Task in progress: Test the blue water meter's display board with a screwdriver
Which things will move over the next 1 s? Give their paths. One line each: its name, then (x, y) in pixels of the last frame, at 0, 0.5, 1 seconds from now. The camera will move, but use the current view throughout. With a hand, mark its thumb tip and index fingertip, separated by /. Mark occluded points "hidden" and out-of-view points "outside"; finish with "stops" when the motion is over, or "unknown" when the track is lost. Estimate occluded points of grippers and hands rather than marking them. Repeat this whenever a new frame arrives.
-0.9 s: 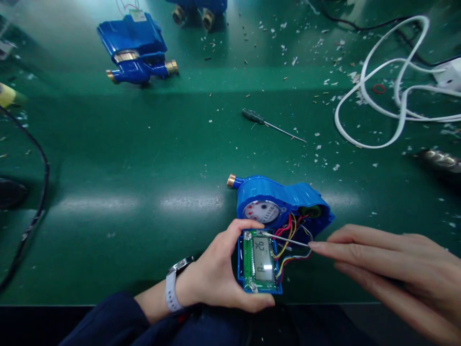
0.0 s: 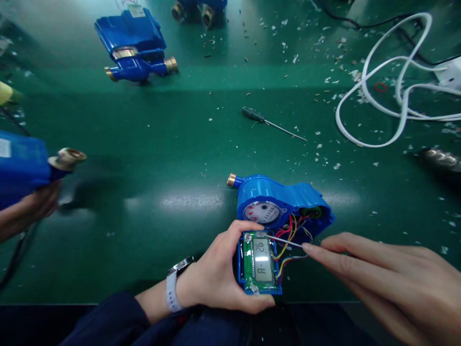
long black-handled screwdriver: (310, 248) (330, 251) (318, 254)
left hand: (274, 306)/(260, 232) (280, 310)/(263, 225) (285, 306)/(262, 225)
right hand: (358, 264)/(307, 252) (371, 275)/(331, 251) (346, 285)/(311, 253)

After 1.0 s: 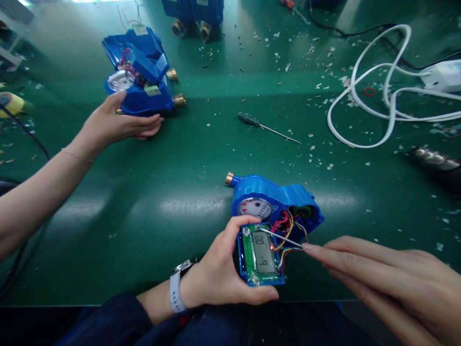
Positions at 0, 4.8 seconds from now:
LCD display board in blue casing: (261, 254) (251, 255)
left hand: (278, 298)/(257, 222) (266, 299)/(249, 226)

